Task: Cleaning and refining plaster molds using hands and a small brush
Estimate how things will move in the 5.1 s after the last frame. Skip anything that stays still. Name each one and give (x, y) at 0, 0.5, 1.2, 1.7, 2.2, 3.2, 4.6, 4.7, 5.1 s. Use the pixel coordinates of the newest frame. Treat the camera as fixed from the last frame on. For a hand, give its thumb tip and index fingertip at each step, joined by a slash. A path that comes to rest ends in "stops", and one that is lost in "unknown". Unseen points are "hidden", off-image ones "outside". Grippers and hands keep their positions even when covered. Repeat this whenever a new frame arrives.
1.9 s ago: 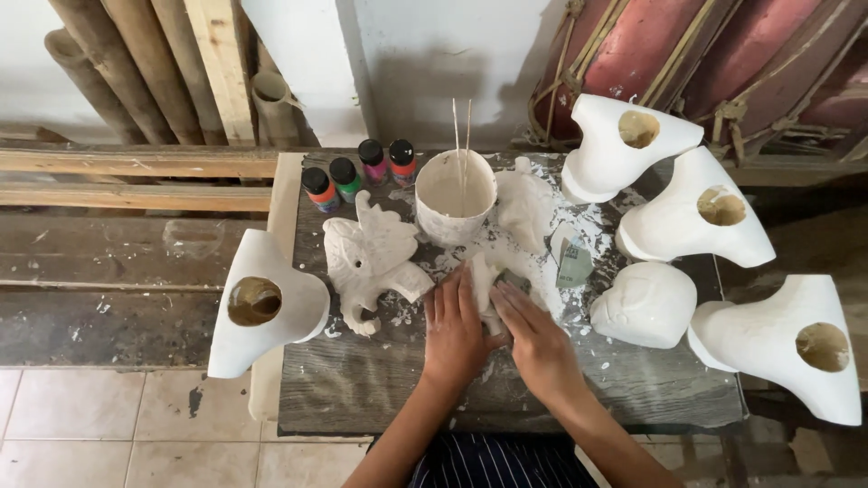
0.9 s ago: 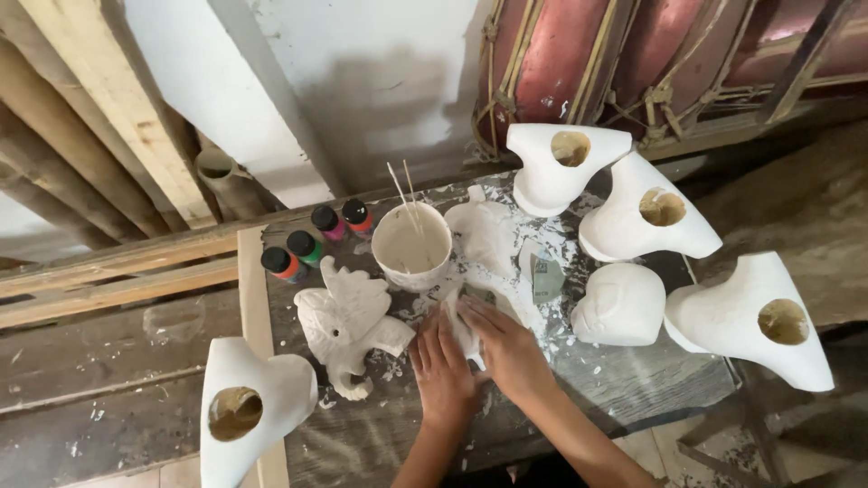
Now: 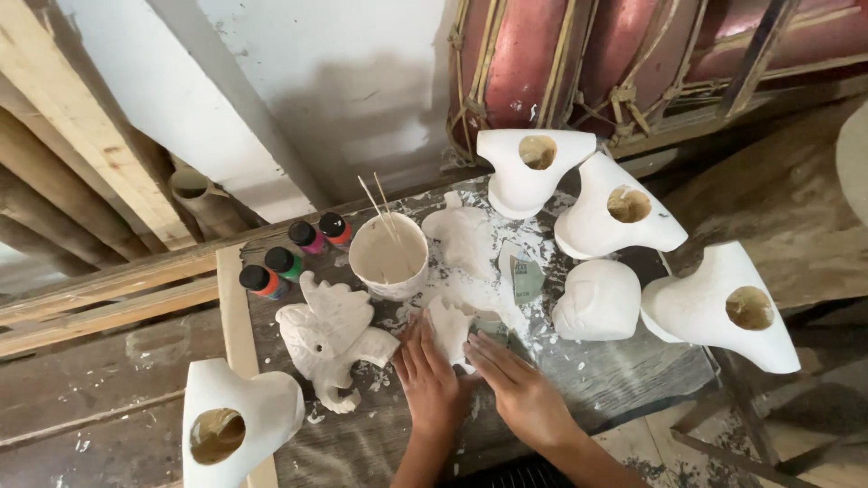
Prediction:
small white plaster ornament piece: (449, 329) (452, 326) (481, 349) (489, 365) (461, 336) (488, 367) (438, 377) (438, 377) (441, 362)
dark folded sandpaper piece: (488, 327) (494, 316) hidden hidden hidden hidden (492, 312) (505, 304) (473, 326)
left hand: (469, 342)/(426, 318) (490, 349)/(424, 314) (525, 432)/(425, 324) (509, 391)/(464, 317) (401, 334)/(400, 308) (430, 366)/(455, 333) (411, 345)/(422, 360) (409, 343)/(422, 359) (414, 328)/(425, 326)
right hand: (500, 376)/(469, 349) (512, 354)/(487, 330) (506, 337)/(479, 334) (479, 366)/(457, 338) (506, 394)/(499, 302) (524, 329)/(478, 294) (500, 328)/(495, 319) (529, 309)/(525, 314) (503, 363)/(494, 334)

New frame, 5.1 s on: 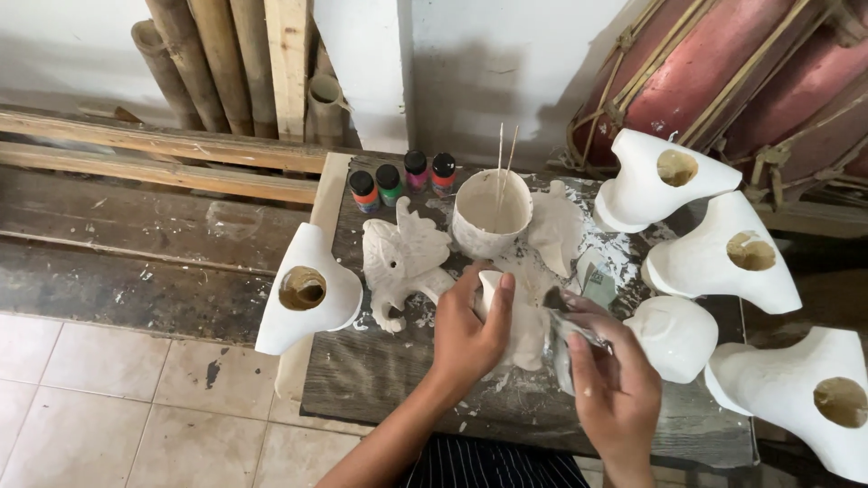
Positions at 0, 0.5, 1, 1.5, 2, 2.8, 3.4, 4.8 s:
small white plaster ornament piece: (517, 320) (517, 321) (519, 317) (524, 331) (518, 321) (522, 333) (518, 343) (515, 350)
dark folded sandpaper piece: (556, 302) (543, 330) (548, 320) (547, 320) (553, 322) (553, 321) (557, 341) (542, 330)
left hand: (509, 278)/(510, 284) (504, 271)/(504, 299) (510, 265)/(509, 278) (522, 278)/(511, 306) (509, 265)/(507, 289) (516, 276)/(501, 313) (515, 277)/(499, 315) (525, 284)/(503, 324)
right hand: (572, 346)/(574, 318) (569, 366)/(542, 341) (566, 357)/(542, 329) (564, 357)/(538, 326) (544, 352)/(541, 334) (555, 356)/(537, 331) (560, 381)/(541, 352) (559, 361)/(528, 343)

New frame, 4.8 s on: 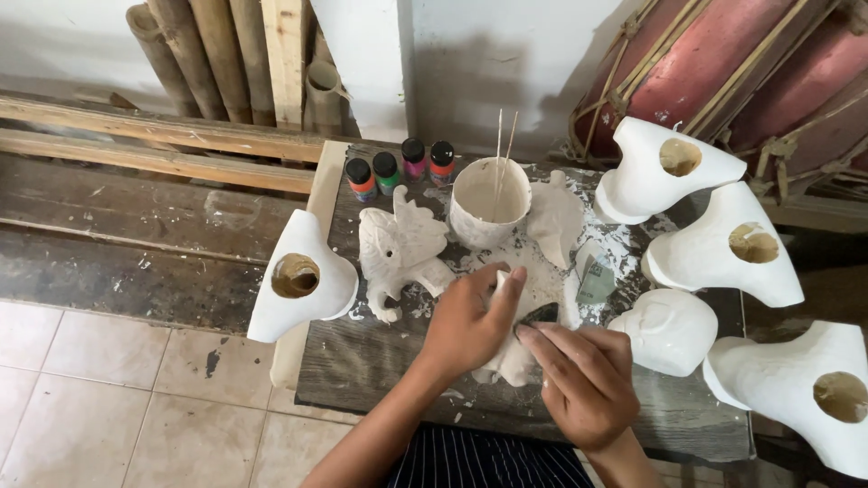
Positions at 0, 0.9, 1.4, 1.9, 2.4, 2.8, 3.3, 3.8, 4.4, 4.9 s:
small white plaster ornament piece: (511, 339) (518, 347) (517, 336) (512, 334) (517, 341) (520, 339) (517, 344) (505, 336) (483, 306) (508, 324)
dark folded sandpaper piece: (538, 319) (544, 311) (557, 328) (564, 315) (559, 332) (556, 339) (554, 344) (559, 307) (528, 315) (528, 315)
left hand: (522, 272)/(500, 312) (529, 271)/(508, 314) (522, 262)/(507, 304) (509, 259)/(523, 302) (510, 264)/(526, 290) (507, 265)/(503, 316) (510, 268)/(506, 319) (488, 257)/(497, 258) (446, 255)/(494, 269) (500, 302)/(500, 269)
right hand: (555, 349)/(524, 331) (547, 341)/(541, 328) (576, 368)/(540, 343) (576, 332)/(569, 324) (568, 358)/(546, 349) (577, 369)/(542, 354) (575, 379)/(543, 363) (580, 326)/(559, 319) (544, 342)/(550, 309) (478, 349)/(503, 314)

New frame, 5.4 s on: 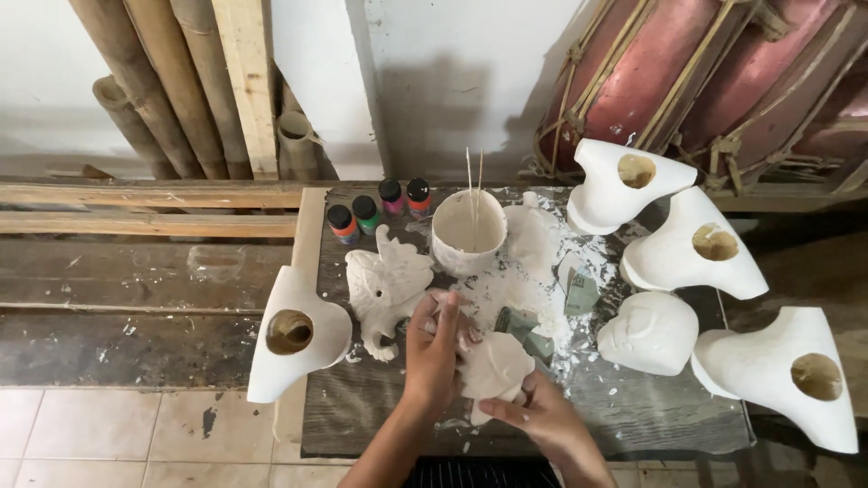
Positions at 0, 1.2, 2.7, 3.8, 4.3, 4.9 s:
small white plaster ornament piece: (494, 371) (509, 346) (513, 329) (601, 282) (604, 282) (590, 275)
left hand: (452, 294)/(462, 314) (476, 342)/(473, 317) (515, 341)/(468, 304) (625, 283)/(588, 253) (601, 275)/(584, 256) (550, 322)/(567, 289)
right hand: (482, 407)/(485, 377) (516, 372)/(511, 349) (540, 339)/(518, 315) (577, 367)/(552, 348) (568, 380)/(559, 349) (582, 363)/(578, 369)

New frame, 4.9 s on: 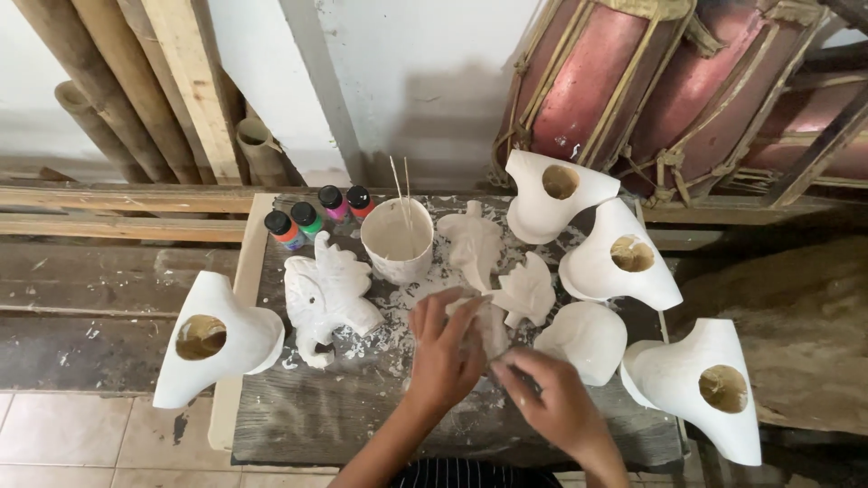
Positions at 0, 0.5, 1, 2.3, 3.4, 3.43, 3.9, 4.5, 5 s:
small thin paintbrush: hidden hidden hidden (409, 229) (502, 287) stops
left hand: (471, 330)/(484, 298) (456, 342)/(453, 318) (451, 351)/(456, 327) (447, 346)/(449, 318) (443, 349)/(445, 321) stops
right hand: (496, 372)/(494, 378) (548, 276)/(552, 251) (566, 266)/(648, 212) (388, 240)/(387, 242) (514, 295)/(505, 286) (514, 296)/(505, 286) (506, 294)/(497, 285) stops

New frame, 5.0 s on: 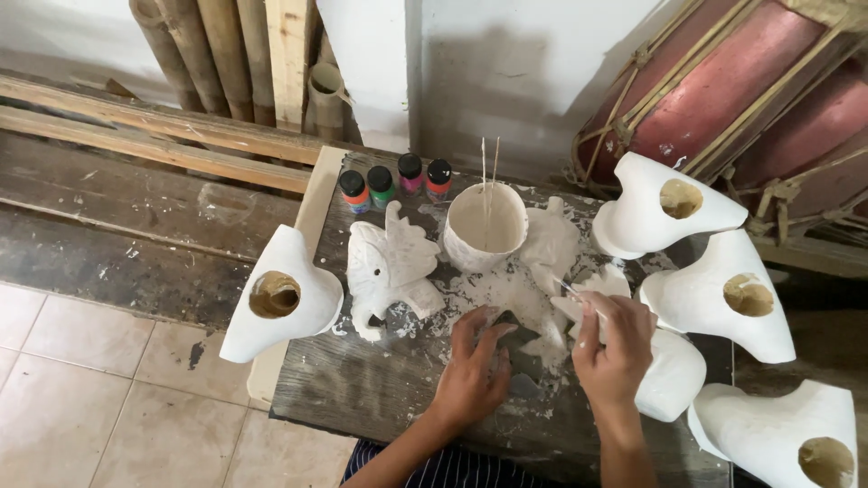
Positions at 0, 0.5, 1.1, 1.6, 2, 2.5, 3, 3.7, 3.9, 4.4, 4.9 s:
right hand: (589, 304)/(584, 296) (582, 302)/(576, 292) (579, 298)/(576, 291) (581, 296)/(576, 291) (584, 303)/(584, 298) (581, 297)/(580, 291) (594, 291)/(593, 283) (601, 295)/(604, 287) (581, 290)/(577, 283) (600, 297)/(599, 290) (581, 286)/(577, 283)

